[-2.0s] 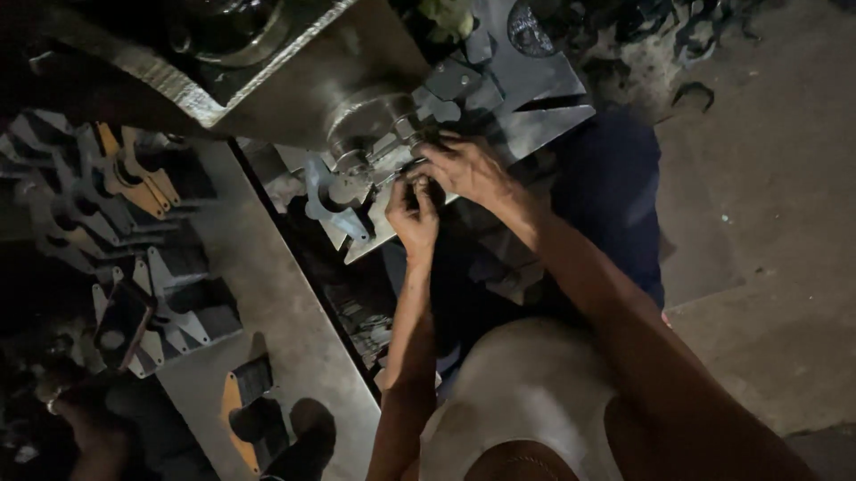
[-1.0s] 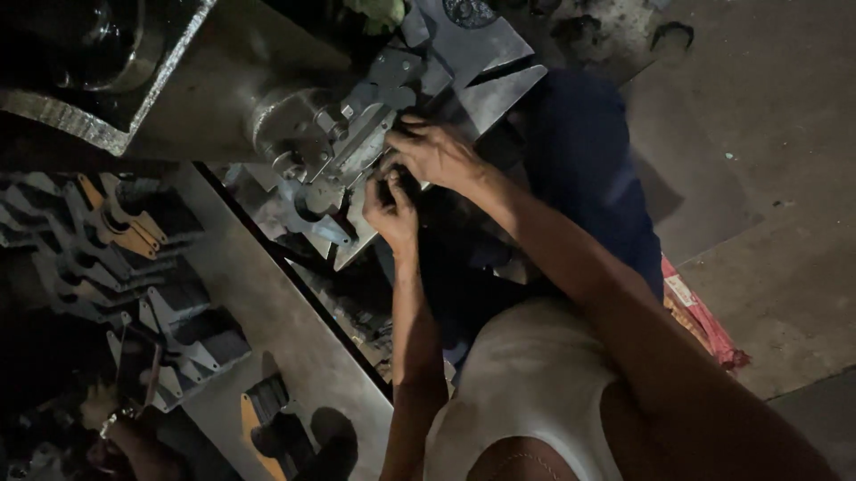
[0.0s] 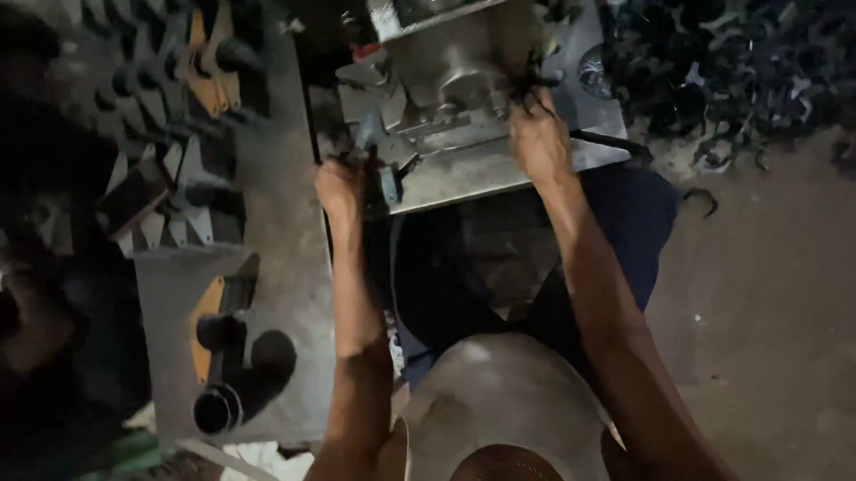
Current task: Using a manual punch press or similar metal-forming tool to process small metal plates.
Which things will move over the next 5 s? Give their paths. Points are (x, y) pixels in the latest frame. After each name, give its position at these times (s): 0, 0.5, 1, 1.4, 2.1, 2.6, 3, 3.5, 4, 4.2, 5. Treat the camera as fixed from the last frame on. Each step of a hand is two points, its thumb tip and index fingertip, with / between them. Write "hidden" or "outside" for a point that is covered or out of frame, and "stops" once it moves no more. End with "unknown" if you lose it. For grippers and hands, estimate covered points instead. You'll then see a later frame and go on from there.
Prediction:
grey notched metal plate: (366, 154) (350, 160) (352, 158) (361, 152) (339, 174) (447, 167) (457, 141) (448, 145) (477, 130) (475, 136) (497, 112)
left hand: (364, 160)/(343, 169) (359, 161)/(340, 158) (357, 159)/(321, 174) (342, 160)/(349, 169) (334, 171)/(313, 168) (445, 182)/(436, 182) (457, 199)/(454, 190) (459, 194)/(453, 193) (451, 138)/(449, 119) (435, 144)/(436, 137) (458, 173)/(460, 167)
right hand: (513, 116)/(513, 95) (558, 143)/(557, 138) (457, 203)/(452, 205) (459, 211)/(457, 214) (447, 215)/(445, 219) (479, 185)/(476, 199) (484, 151)/(483, 174) (472, 149)/(476, 163) (499, 136)/(486, 142) (509, 134)/(490, 135) (491, 137)/(481, 118)

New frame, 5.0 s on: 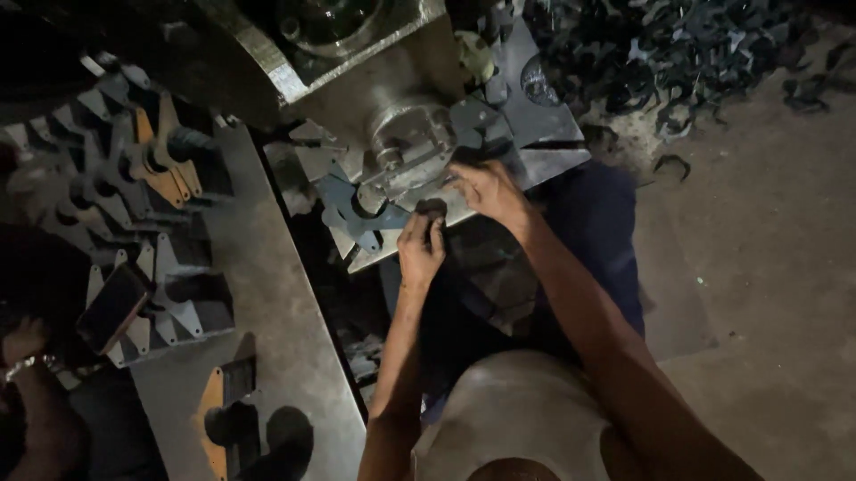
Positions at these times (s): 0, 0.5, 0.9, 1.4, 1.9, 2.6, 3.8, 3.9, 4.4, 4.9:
grey notched metal plate: (348, 214) (348, 214) (347, 211) (361, 211) (414, 235) (400, 204) (437, 185) (438, 178) (456, 166) (471, 159)
grey notched metal plate: hidden hidden hidden hidden (334, 220) (334, 220) (334, 220) (334, 220) (334, 220) (359, 209)
left hand: (436, 220)/(436, 214) (435, 225)/(433, 220) (374, 219)/(367, 201) (383, 223)/(377, 215) (437, 252)/(439, 228) (426, 250)/(415, 227) (426, 202)/(430, 194) (431, 208)/(435, 201) (429, 213)/(428, 205) (346, 212)/(343, 219)
right hand: (461, 180)/(448, 164) (440, 171)/(451, 139) (490, 158)/(479, 134) (462, 216)/(462, 220) (452, 233)/(451, 246) (432, 195)/(438, 209) (448, 196)/(440, 192) (454, 181)/(441, 175) (466, 190)/(451, 170) (453, 177)/(469, 149)

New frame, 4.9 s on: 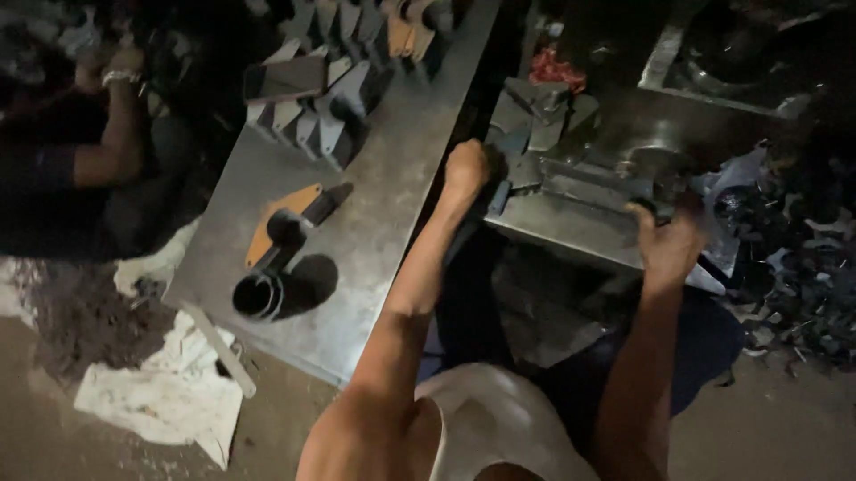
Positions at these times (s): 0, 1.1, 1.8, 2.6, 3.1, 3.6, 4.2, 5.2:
grey notched metal plate: (499, 160) (568, 195) (575, 222) (613, 204) (621, 199) (653, 202) hidden hidden
grey notched metal plate: hidden (475, 158) (475, 158) (475, 158) (475, 158) (491, 145) (516, 186) (554, 194)
left hand: (489, 154)/(479, 158) (565, 174)/(558, 193) (536, 219)/(529, 192) (574, 213)/(580, 207) (579, 216)/(585, 210) (486, 149)/(461, 141) (507, 186)/(495, 180) (532, 219)/(527, 211)
right hand: (627, 200)/(661, 190) (585, 207)/(573, 227) (614, 208)/(589, 201) (610, 213)/(601, 202) (611, 209)/(603, 198) (627, 201)/(668, 187) (709, 231)/(699, 220) (577, 212)/(569, 222)

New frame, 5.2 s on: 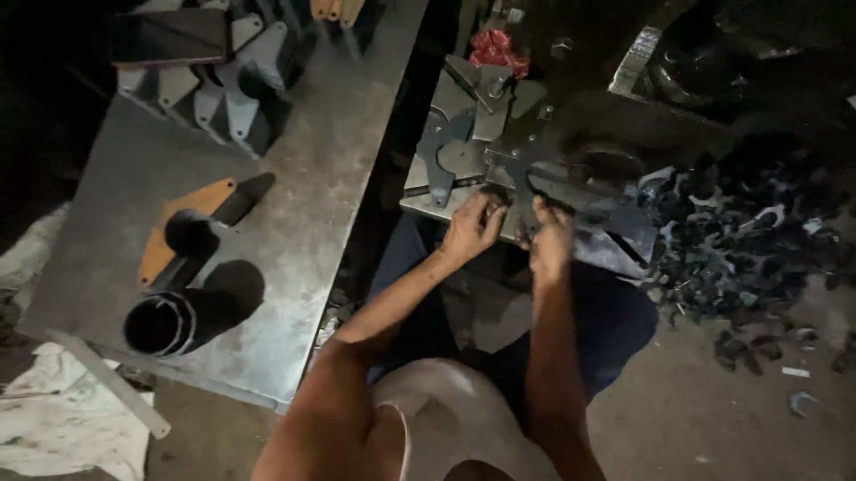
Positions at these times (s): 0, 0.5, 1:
grey notched metal plate: (519, 178) (547, 176) (556, 190)
left hand: (501, 205)/(496, 197) (517, 177)/(532, 158) (529, 195)/(532, 192)
right hand: (543, 196)/(535, 205) (575, 197)/(566, 198) (558, 202)/(554, 194)

